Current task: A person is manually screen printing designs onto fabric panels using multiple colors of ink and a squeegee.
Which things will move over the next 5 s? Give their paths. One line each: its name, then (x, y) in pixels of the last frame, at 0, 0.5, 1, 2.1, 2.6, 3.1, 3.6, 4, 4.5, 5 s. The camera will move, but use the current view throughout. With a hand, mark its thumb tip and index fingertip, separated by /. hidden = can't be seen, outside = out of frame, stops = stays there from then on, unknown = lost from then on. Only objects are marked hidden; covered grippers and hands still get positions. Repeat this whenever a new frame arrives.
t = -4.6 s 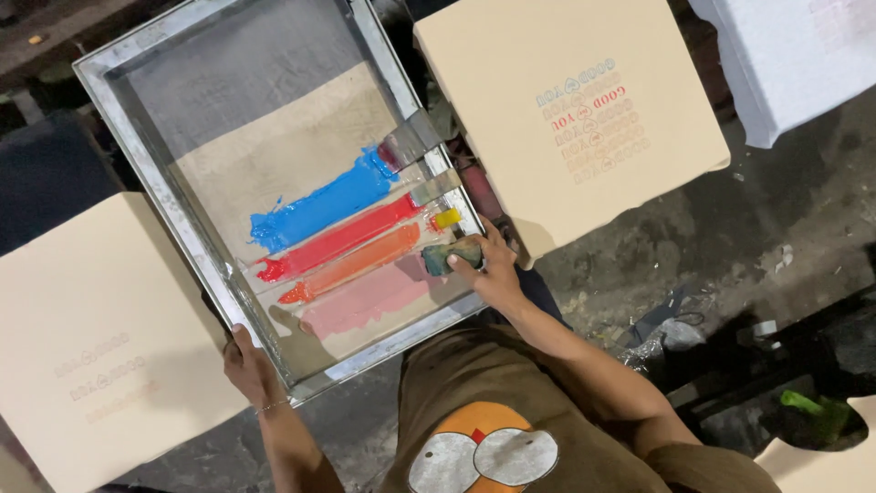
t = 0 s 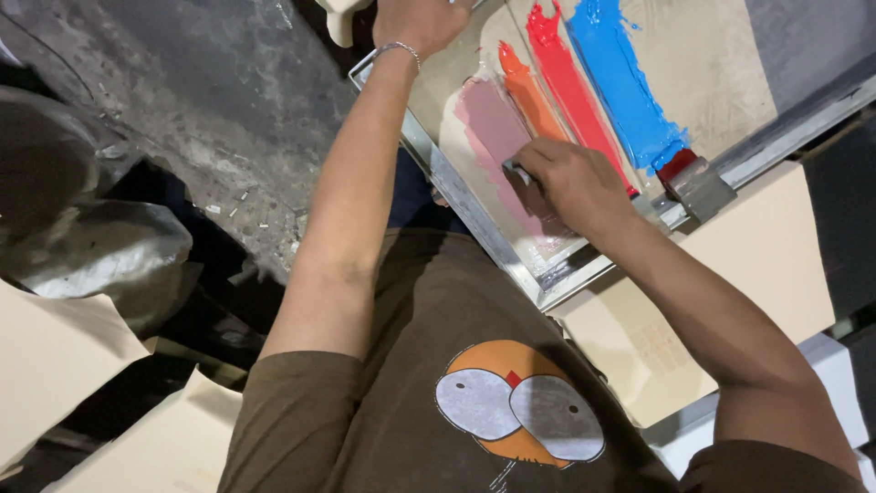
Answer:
metal screen printing frame: hidden (650, 74) (673, 60) (697, 27) (671, 23) (662, 26) (661, 46) (664, 42) (656, 36) (659, 51)
dark green squeegee: (527, 178) (566, 219) (578, 241) stops
small yellow squeegee: hidden hidden hidden (641, 167) (526, 42) (535, 72) (576, 145) (592, 167) (541, 76) (602, 176)
right hand: (532, 177)/(529, 176) (591, 230)/(565, 207) (603, 241)/(617, 242) (619, 167)/(635, 160) (541, 50)/(532, 38) (562, 82)/(543, 79) (607, 163)/(588, 159) (603, 181)/(590, 165) (571, 94)/(549, 89) (632, 206)/(610, 192)

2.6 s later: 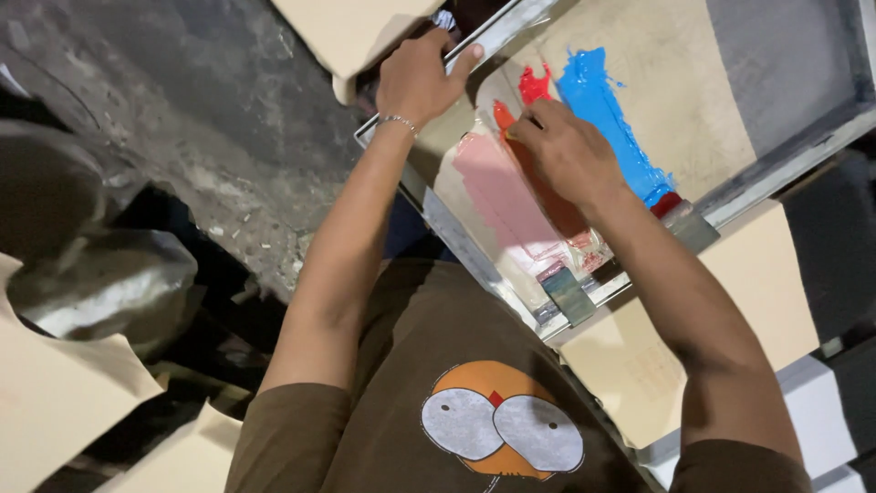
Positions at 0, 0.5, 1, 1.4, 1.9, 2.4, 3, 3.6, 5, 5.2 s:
small yellow squeegee: (513, 134) (524, 151) (561, 213) (576, 235) (527, 155) (586, 239) (518, 144) (568, 220) (567, 209) (578, 228)
left hand: (477, 48)/(451, 53) (479, 48)/(452, 47) (475, 55)/(444, 60) (477, 55)/(449, 58) (476, 52)/(436, 72) (471, 55)/(442, 71) (474, 53)/(452, 50) (469, 56)/(441, 71) unknown
right hand: (528, 140)/(519, 132) (549, 161)/(530, 160) (592, 230)/(574, 229) (588, 248)/(576, 235) (557, 171)/(536, 168) (616, 269)/(596, 257) (531, 150)/(522, 147) (582, 242)/(583, 244) (606, 228)/(590, 231) (593, 244)/(591, 247)

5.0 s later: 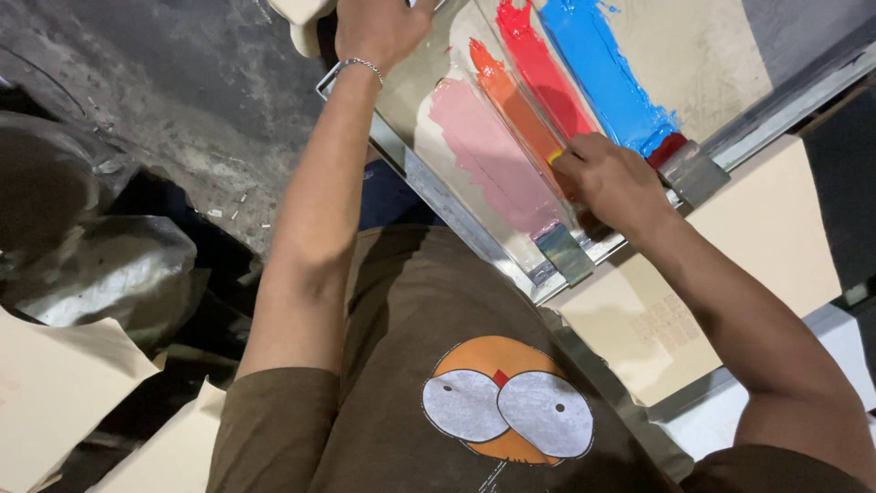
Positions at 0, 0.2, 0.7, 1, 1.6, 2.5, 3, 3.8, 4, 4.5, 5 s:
metal screen printing frame: hidden (623, 66) (651, 65) (632, 67) (642, 51) (647, 41) (630, 27) (617, 48) (623, 55) (630, 47) (634, 41)
small yellow squeegee: (557, 159) (570, 179) (604, 218) (601, 226) stops
narrow gray squeegee: hidden hidden (640, 208) (640, 208) (642, 202) (633, 166) (524, 32) (572, 113) (591, 138) (595, 125) (543, 64)
right hand: (598, 176)/(579, 180) (584, 195)/(582, 198) (619, 224)/(629, 208) (624, 230)/(634, 233) (653, 203)/(686, 213) (638, 154)/(648, 152) (538, 30)/(522, 26) (617, 124)/(577, 118) (635, 156)/(595, 142) (619, 130)/(594, 116) (570, 70)/(547, 70)

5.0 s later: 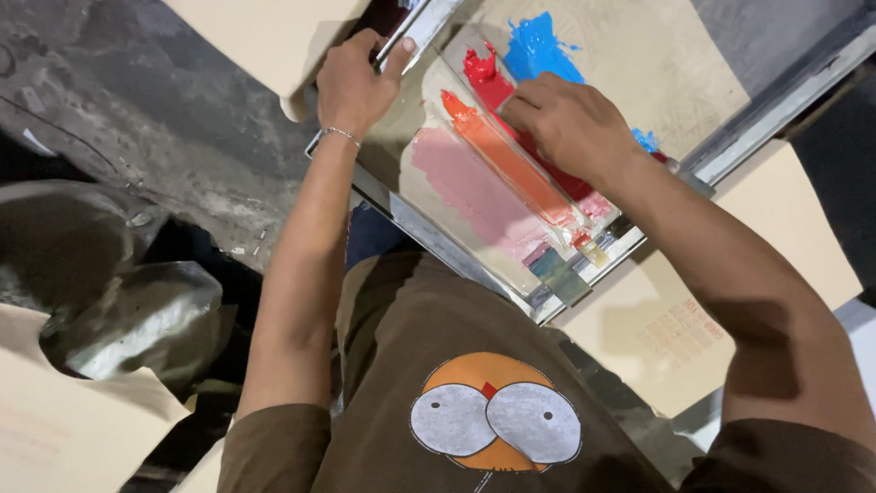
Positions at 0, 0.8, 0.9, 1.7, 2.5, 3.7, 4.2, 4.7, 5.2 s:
metal screen printing frame: (595, 85) (594, 87) (593, 86) (595, 95) (610, 105) (606, 84) (613, 81) (601, 70) (599, 78)
narrow gray squeegee: (515, 110) (558, 152) (523, 115) (567, 166) (627, 219) (627, 227) stops
wide gray squeegee with red blade: (688, 182) (688, 182) (688, 182) (688, 182) (688, 182) (681, 185) (579, 68) (551, 80) (593, 127)
left hand: (411, 38)/(385, 63) (412, 37)/(385, 63) (412, 37)/(384, 61) (411, 39)/(383, 68) (429, 53)/(403, 65) (421, 40)/(403, 58) (413, 34)/(392, 54) (412, 29)/(383, 52) (416, 31)/(390, 54)
right hand: (539, 115)/(516, 118) (588, 159)/(555, 150) (555, 123)/(523, 119) (600, 170)/(569, 173) (626, 233)/(639, 216) (697, 186)/(727, 197) (602, 77)/(594, 51) (577, 58)/(538, 64) (620, 121)/(585, 119)

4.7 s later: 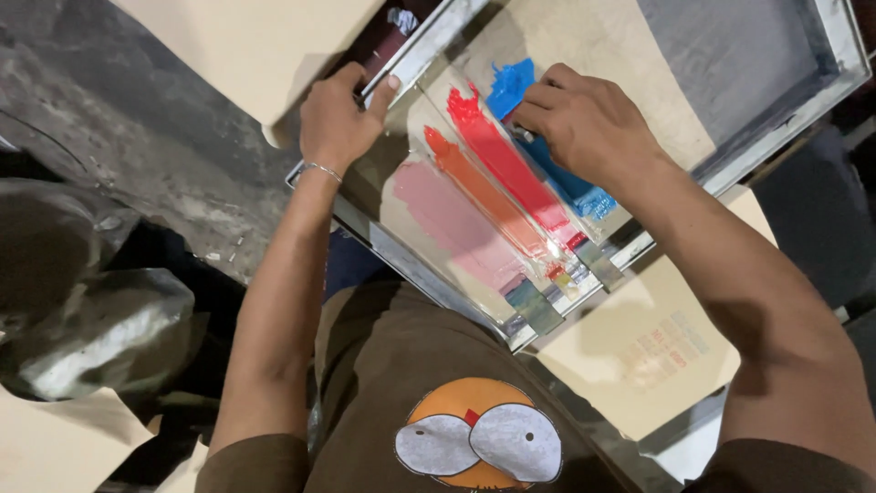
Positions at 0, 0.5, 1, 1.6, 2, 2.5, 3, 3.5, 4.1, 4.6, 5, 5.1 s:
metal screen printing frame: (575, 126) (573, 131) (573, 128) (572, 126) (570, 130) (577, 132) (581, 135) (578, 137) (592, 145) (601, 160) (607, 142) (602, 151)
wide gray squeegee with red blade: (528, 130) (566, 173) (607, 207) (529, 129) (561, 159) (606, 208) (528, 117) (555, 156) (609, 205) (655, 215) (695, 221) (679, 220)
left hand: (396, 79)/(367, 94) (400, 80)/(374, 95) (403, 79)/(375, 96) (398, 82)/(371, 99) (400, 82)/(373, 97) (401, 83)/(373, 98) (402, 83)/(376, 94) (404, 85)/(375, 97) (403, 87)/(379, 93) (402, 102)/(367, 99) (397, 87)/(368, 106) (393, 87)/(364, 116)
right hand: (552, 114)/(516, 117) (591, 172)/(559, 169) (639, 207)/(598, 199) (545, 117)/(531, 128) (578, 166)/(574, 177) (642, 207)/(614, 203) (544, 110)/(528, 121) (569, 155)/(564, 167) (627, 218)/(616, 220) (673, 220)/(684, 211) (705, 225)/(710, 223) (699, 223)/(699, 219)

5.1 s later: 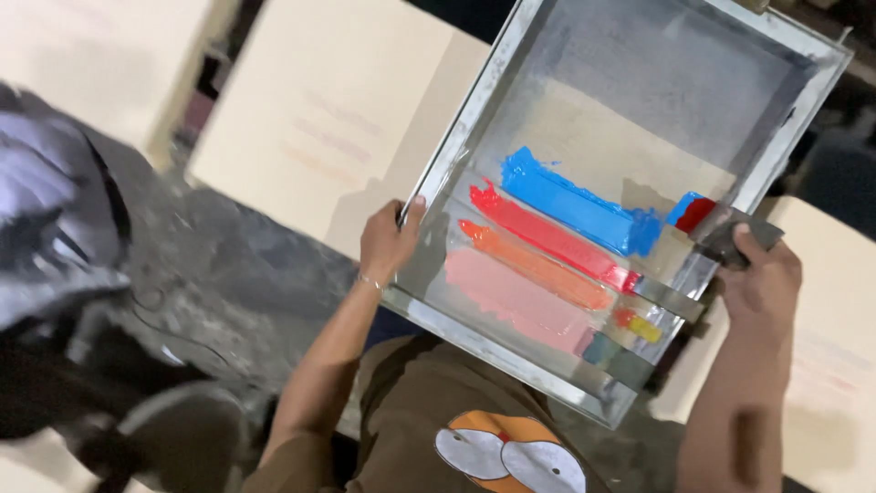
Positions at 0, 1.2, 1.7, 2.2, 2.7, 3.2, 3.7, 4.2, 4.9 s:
metal screen printing frame: (602, 189) (610, 177) (612, 181) (558, 161) (560, 162) (570, 170) (579, 171) (571, 165) (584, 171)
wide gray squeegee with red blade: (725, 227) (734, 219) (684, 191) (520, 171) (517, 173) (566, 199) (629, 225) (522, 174) (600, 210)
left hand: (420, 196)/(408, 224) (452, 199)/(419, 204) (430, 187)/(418, 205) (442, 175)/(455, 161) (458, 168)/(459, 167) (455, 165)/(465, 168) (451, 168)/(473, 166) (451, 167)/(457, 170) (452, 167)/(474, 166)
right hand: (739, 221)/(741, 218) (744, 214)/(745, 213) (683, 191)/(698, 181) (526, 164)/(509, 167) (542, 162)/(509, 175) (579, 187)/(571, 205) (652, 232)/(616, 230) (543, 160)/(522, 175) (628, 201)/(604, 219)

